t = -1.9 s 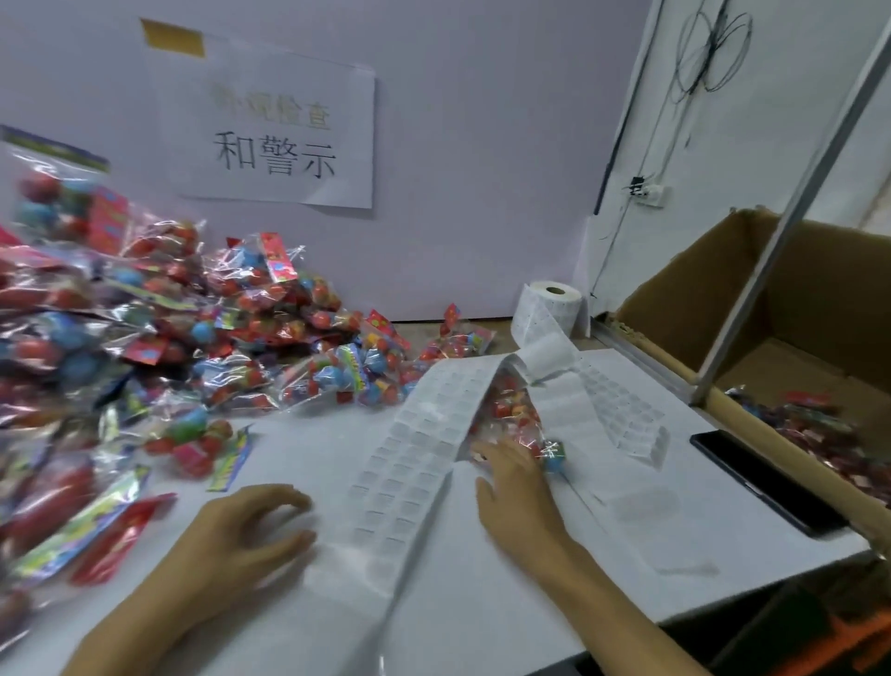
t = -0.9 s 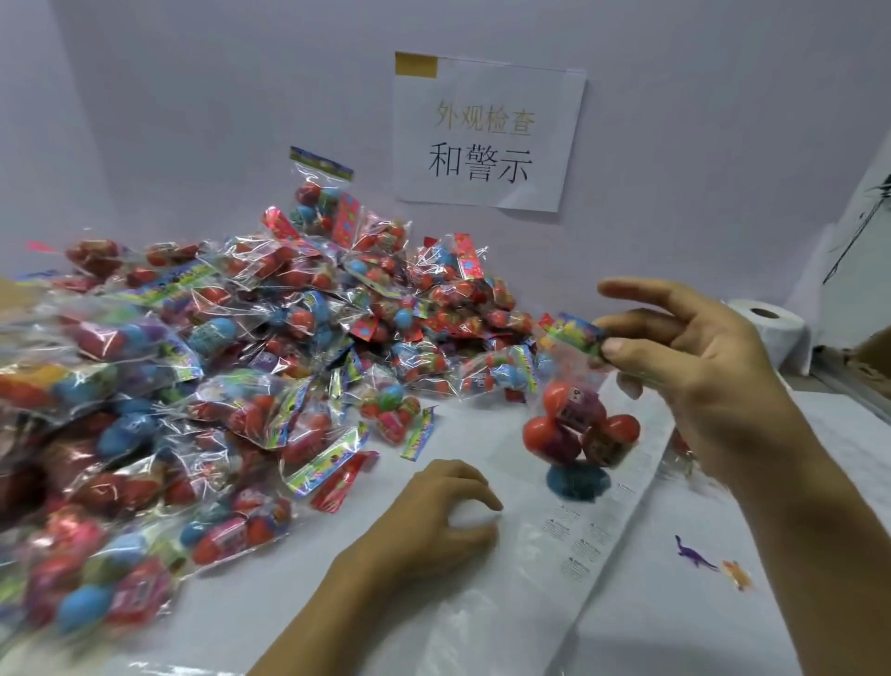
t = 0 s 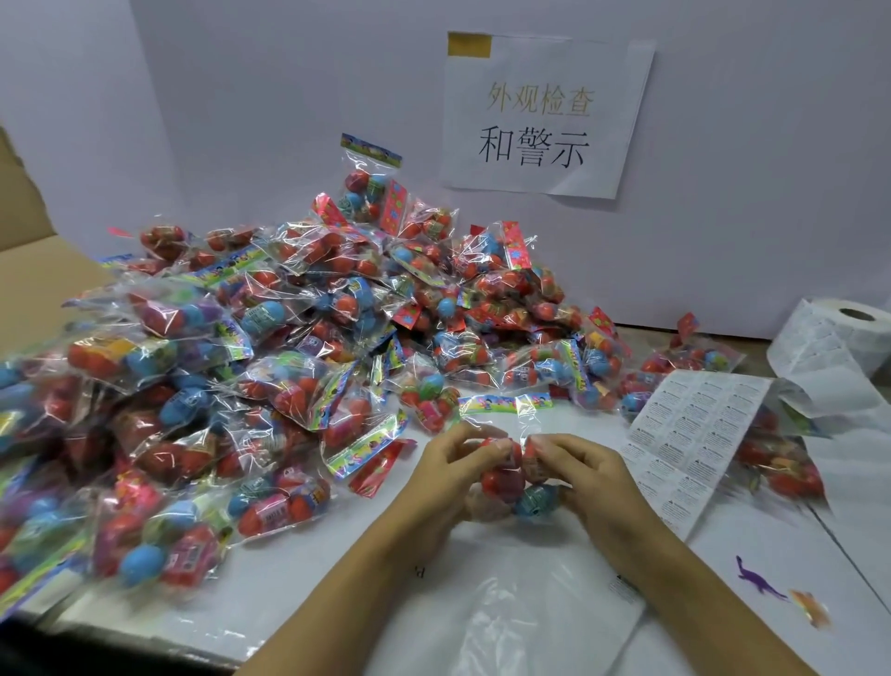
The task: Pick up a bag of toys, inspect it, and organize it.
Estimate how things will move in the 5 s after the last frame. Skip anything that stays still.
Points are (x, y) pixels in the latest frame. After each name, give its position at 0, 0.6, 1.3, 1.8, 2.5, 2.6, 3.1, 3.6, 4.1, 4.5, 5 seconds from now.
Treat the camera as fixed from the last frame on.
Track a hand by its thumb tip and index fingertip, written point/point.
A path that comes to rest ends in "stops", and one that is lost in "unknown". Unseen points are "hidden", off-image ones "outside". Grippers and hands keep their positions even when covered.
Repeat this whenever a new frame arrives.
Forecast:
clear bag of four toy eggs: (512, 471) (506, 476) (520, 468) (519, 469) (509, 452) (512, 456) (523, 436) (511, 443) (511, 443) (517, 441) (482, 440)
left hand: (509, 442)/(509, 444) (502, 447)/(501, 450) (503, 431)/(505, 434) (497, 441)/(496, 437) (497, 434)/(487, 431) (506, 439)/(493, 429) (489, 427)/(484, 414) (493, 425)/(493, 418) (492, 426)/(491, 421) (508, 444)/(494, 429) (480, 405)/(500, 426)
right hand: (534, 438)/(518, 441) (530, 442)/(511, 452) (537, 434)/(525, 443) (539, 434)/(521, 445) (525, 452)/(555, 433) (520, 453)/(535, 441) (534, 455)/(528, 430) (542, 432)/(524, 425) (542, 433)/(524, 425) (540, 437)/(531, 424) (539, 442)/(524, 446)

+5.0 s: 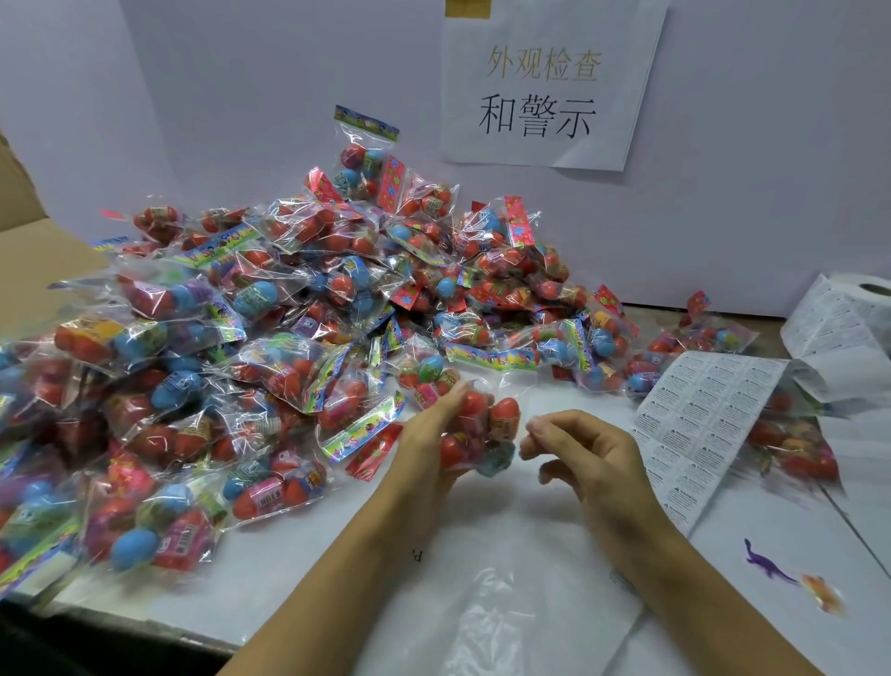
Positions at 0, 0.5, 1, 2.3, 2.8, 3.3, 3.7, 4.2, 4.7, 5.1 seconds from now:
clear bag of four toy eggs: (480, 421) (500, 441) (508, 448) (499, 415) (504, 439) (514, 478) (508, 481) (507, 480) (512, 472) (510, 473)
left hand: (478, 385)/(500, 407) (496, 412)/(501, 425) (499, 427)/(513, 429) (492, 404)/(491, 408) (449, 364)/(496, 409) (511, 423)/(509, 428) (504, 426)/(501, 421) (505, 414)/(508, 419) (479, 399)/(503, 411) (480, 392)/(498, 408)
right hand: (539, 423)/(524, 427) (529, 426)/(518, 426) (534, 422)/(521, 417) (504, 446)/(503, 431) (552, 414)/(544, 404) (542, 423)/(534, 409) (520, 440)/(506, 441) (532, 425)/(517, 426) (549, 418)/(535, 415) (544, 424)/(533, 425)

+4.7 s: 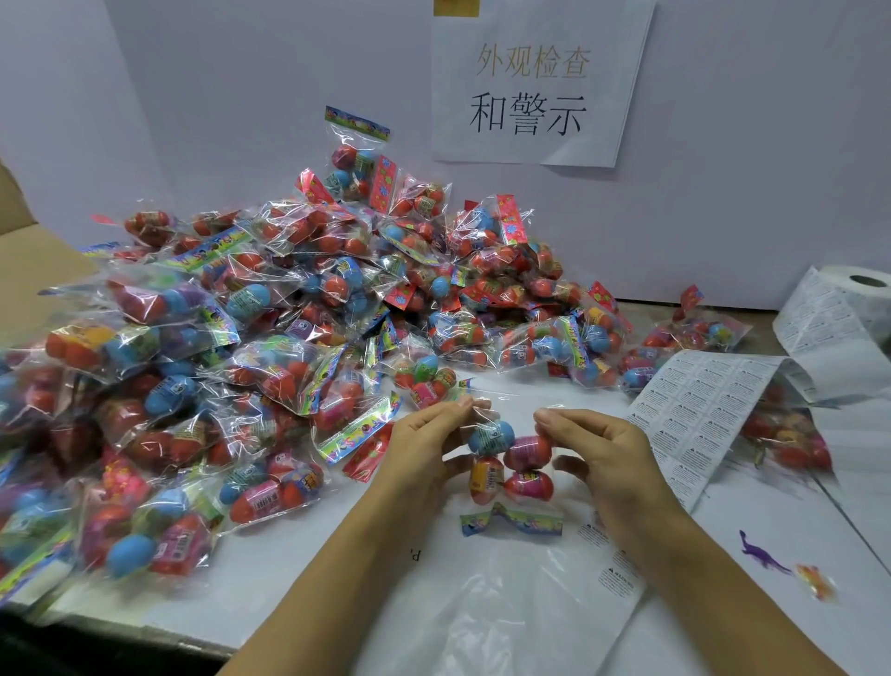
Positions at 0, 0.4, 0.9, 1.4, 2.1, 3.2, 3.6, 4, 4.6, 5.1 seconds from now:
clear bag of four toy eggs: (508, 470) (507, 471) (511, 482) (503, 472) (480, 445) (489, 459) (490, 461) stops
left hand: (475, 398)/(498, 409) (475, 391)/(493, 406) (499, 423)/(508, 429) (482, 413)/(484, 420) (484, 398)/(471, 409) (473, 398)/(486, 405) (476, 398)/(487, 409) (477, 400)/(487, 407) (474, 397)/(483, 397) (467, 389)/(488, 398)
right hand: (544, 415)/(530, 413) (539, 421)/(529, 422) (525, 433)/(513, 430) (542, 422)/(532, 422) (505, 434)/(506, 414) (551, 410)/(530, 410) (545, 411)/(538, 406) (552, 409)/(540, 416) (549, 398)/(530, 409) (553, 402)/(534, 410)

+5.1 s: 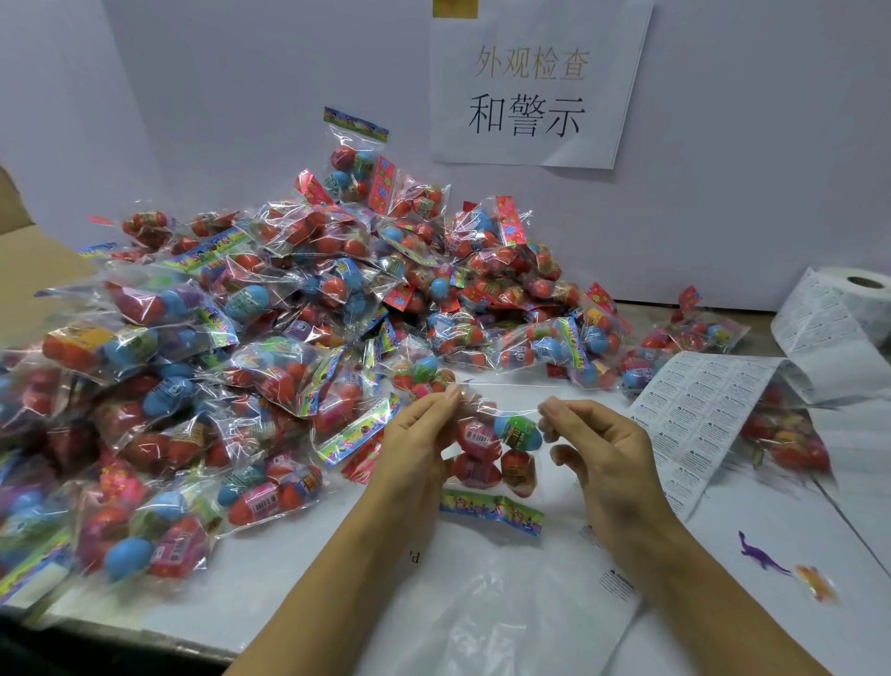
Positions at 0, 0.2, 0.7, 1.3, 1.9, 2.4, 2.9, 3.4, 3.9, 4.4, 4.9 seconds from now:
clear bag of four toy eggs: (496, 460) (495, 459) (496, 460) (504, 464) (510, 406) (510, 441) (503, 464) (507, 457) (509, 452) (508, 451) (522, 443)
left hand: (467, 390)/(487, 400) (465, 388)/(486, 397) (467, 389)/(485, 406) (475, 407)/(478, 403) (471, 425)/(480, 400) (487, 401)/(494, 419) (498, 426)/(503, 433) (490, 413)/(503, 422) (493, 416)/(500, 421) (493, 433)/(491, 427) (511, 446)/(485, 395)
right hand: (552, 404)/(533, 411) (552, 404)/(536, 409) (553, 406)/(542, 414) (551, 407)/(553, 417) (539, 410)/(526, 414) (544, 417)/(521, 414) (521, 432)/(513, 426) (526, 422)/(549, 385) (526, 426)/(567, 367) (530, 425)/(552, 388) (544, 415)/(565, 394)

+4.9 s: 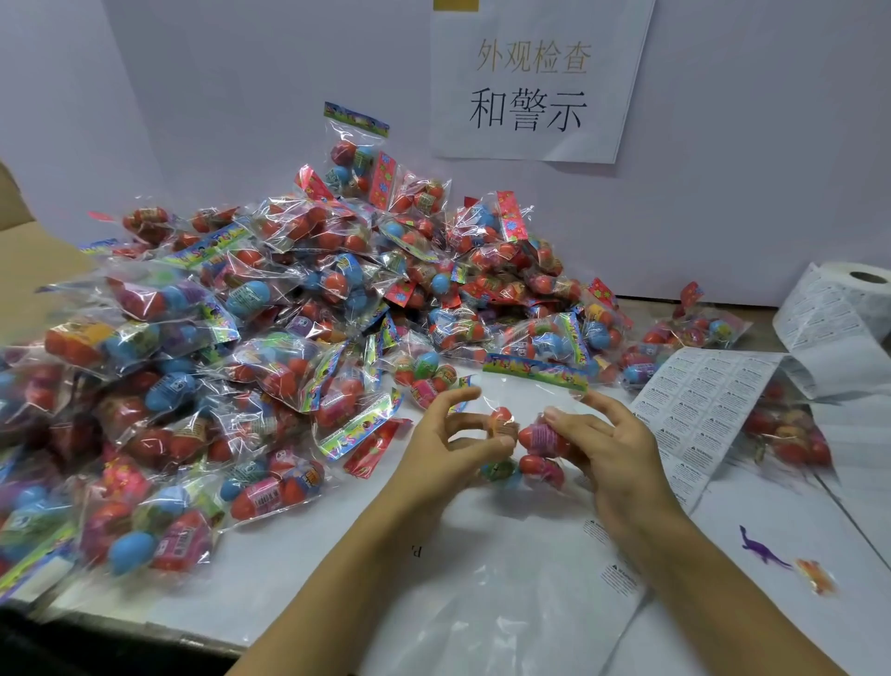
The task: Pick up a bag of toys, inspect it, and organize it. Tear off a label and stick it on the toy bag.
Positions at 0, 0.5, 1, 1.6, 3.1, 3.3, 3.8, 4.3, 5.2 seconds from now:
clear bag of four toy eggs: (523, 438) (480, 398) stops
long white strip of labels: (685, 432) (685, 432) (687, 439) (699, 442) (595, 382) (592, 380) (601, 388) (606, 388) (674, 419)
small white label sticker: hidden hidden hidden hidden hidden hidden (533, 464) (554, 458) (518, 439)
left hand: (513, 441)/(486, 390) (482, 415)/(477, 402) (580, 567)/(557, 492) (564, 557)/(571, 486) (512, 474)/(519, 428) (507, 474)/(518, 425) (503, 481)/(517, 435) (509, 486)/(511, 414) (517, 428)/(543, 434)
right hand: (545, 410)/(567, 389) (570, 423)/(568, 399) (574, 512)/(539, 493) (571, 498)/(550, 492) (525, 461)/(540, 452) (526, 475)/(537, 455) (528, 472)/(541, 471) (560, 454)/(581, 467) (526, 437)/(533, 423)

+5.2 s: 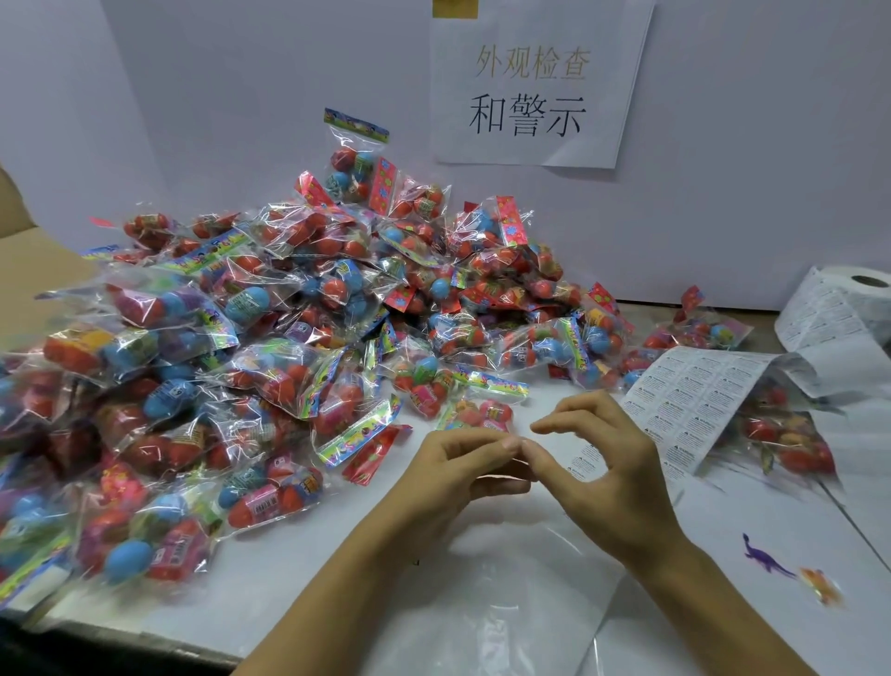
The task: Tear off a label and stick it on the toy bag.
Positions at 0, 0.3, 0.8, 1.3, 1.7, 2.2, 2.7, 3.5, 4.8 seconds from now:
clear bag of four toy eggs: (482, 410) (482, 410) (482, 410) (486, 424) (543, 434) (521, 470) (530, 449) (488, 404) (495, 406)
small white label sticker: (518, 446) (525, 454) (514, 443) (597, 340) (651, 361) (595, 353) (642, 357) (530, 415) (517, 445)
left hand: (517, 435)/(543, 441) (515, 441)/(536, 444) (511, 433)/(529, 437) (484, 457)/(492, 423) (530, 473)/(529, 403) (517, 440)/(526, 450) (534, 468)/(522, 434) (493, 432)/(483, 406) (502, 437)/(492, 412)
right hand: (526, 444)/(533, 430) (511, 461)/(524, 425) (524, 448)/(527, 434) (523, 432)/(608, 345) (566, 403)/(648, 350) (528, 434)/(598, 349) (550, 418)/(640, 349) (538, 424)/(534, 415) (519, 447)/(553, 375)

